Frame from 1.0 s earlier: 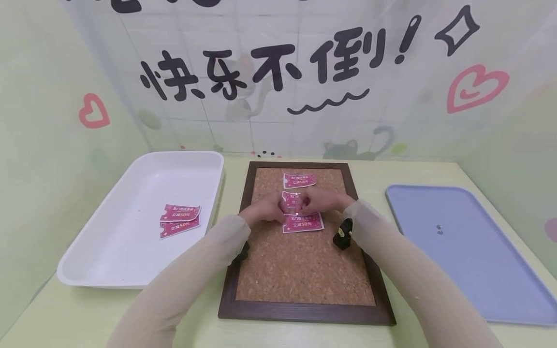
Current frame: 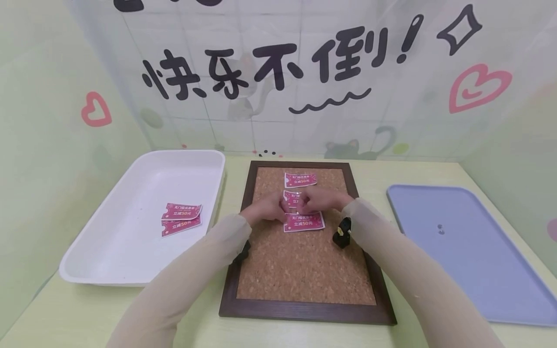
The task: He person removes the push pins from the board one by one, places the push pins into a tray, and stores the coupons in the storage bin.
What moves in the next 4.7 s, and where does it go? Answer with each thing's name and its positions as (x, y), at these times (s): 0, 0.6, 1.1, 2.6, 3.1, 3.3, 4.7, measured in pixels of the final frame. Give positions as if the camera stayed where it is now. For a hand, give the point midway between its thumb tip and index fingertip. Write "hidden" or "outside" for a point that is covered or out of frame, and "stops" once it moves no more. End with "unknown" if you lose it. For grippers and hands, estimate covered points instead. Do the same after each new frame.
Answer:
pink coupon: (305, 223) (305, 223) (304, 223) (292, 218) (278, 211) (269, 208) (205, 198)
small metal push pin: (299, 214) (300, 213) (301, 211) (312, 203) (328, 204) (335, 205) (405, 210)
left hand: (289, 217) (289, 217) (289, 217) (279, 208) (263, 200) (253, 198) (184, 192)
right hand: (301, 211) (302, 211) (303, 212) (315, 205) (331, 204) (339, 206) (410, 211)

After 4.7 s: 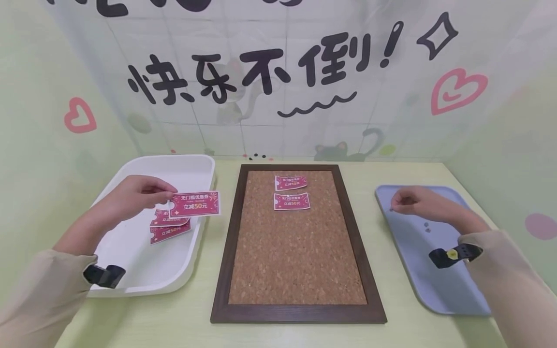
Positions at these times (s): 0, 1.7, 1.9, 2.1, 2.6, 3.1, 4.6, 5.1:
pink coupon: (194, 203) (168, 197) (169, 200) (168, 199) (171, 201) (171, 206) stops
small metal push pin: (392, 210) (438, 216) (439, 218) (439, 219) (440, 223) (439, 226) stops
left hand: (173, 197) (152, 189) (154, 191) (153, 192) (154, 197) (155, 201) (147, 193) (173, 179)
right hand: (396, 210) (446, 215) (447, 217) (448, 218) (449, 224) (448, 228) (447, 221) (416, 207)

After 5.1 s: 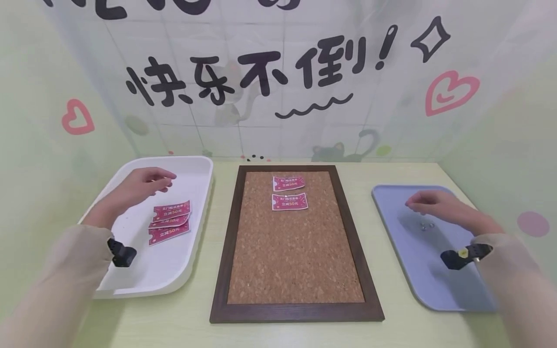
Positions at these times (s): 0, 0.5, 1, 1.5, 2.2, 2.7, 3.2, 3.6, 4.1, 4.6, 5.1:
left hand: (172, 180) (222, 179) (252, 178) (265, 179) (274, 194) (275, 197) stops
right hand: (411, 207) (366, 201) (328, 197) (305, 193) (287, 191) (287, 194) stops

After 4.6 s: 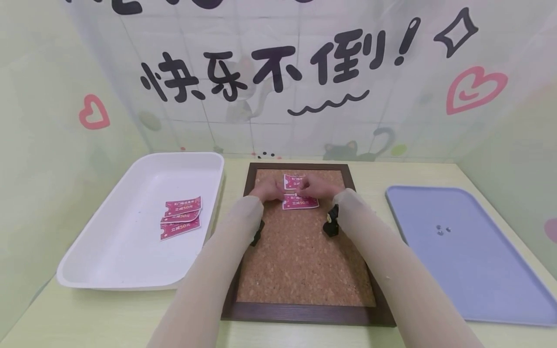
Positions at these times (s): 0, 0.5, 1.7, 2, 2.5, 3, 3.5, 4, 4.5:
pink coupon: (301, 202) (301, 202) (300, 202) (299, 199) (287, 192) (270, 184) (242, 184) (207, 180) (183, 190)
small metal push pin: (298, 194) (297, 194) (298, 191) (299, 187) (311, 181) (331, 177) (360, 178) (392, 180) (416, 190)
left hand: (287, 198) (287, 198) (286, 196) (286, 191) (275, 180) (258, 171) (228, 171) (190, 172) (166, 181)
right hand: (298, 194) (299, 194) (301, 191) (302, 188) (315, 181) (334, 177) (364, 176) (395, 181) (420, 192)

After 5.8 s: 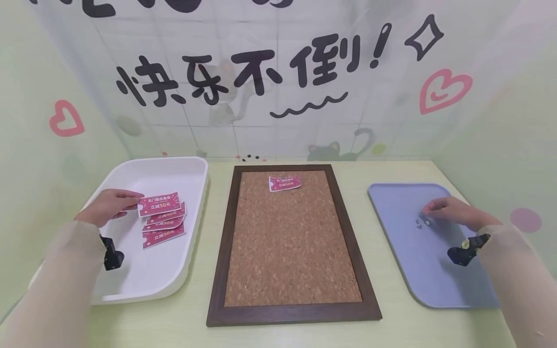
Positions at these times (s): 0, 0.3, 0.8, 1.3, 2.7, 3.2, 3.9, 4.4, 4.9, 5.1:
left hand: (140, 199) (142, 200) (143, 201) (144, 200) (223, 172) (252, 169) (263, 175) (268, 179) (272, 184) (273, 185)
right hand: (427, 214) (426, 217) (426, 217) (427, 213) (348, 194) (315, 188) (290, 175) (286, 174) stops

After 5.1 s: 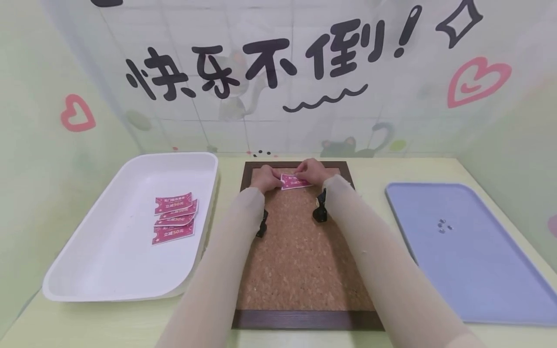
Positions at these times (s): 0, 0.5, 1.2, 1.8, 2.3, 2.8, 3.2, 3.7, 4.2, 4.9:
small metal push pin: (294, 174) (295, 174) (295, 174) (294, 174) (294, 175) (294, 175) (294, 175) (294, 175) (296, 174) (304, 169)
left hand: (285, 183) (285, 183) (285, 183) (285, 183) (284, 183) (284, 183) (285, 182) (284, 182) (282, 182) (273, 170)
right hand: (297, 174) (297, 174) (297, 174) (296, 174) (297, 173) (297, 173) (297, 174) (297, 173) (299, 173) (307, 167)

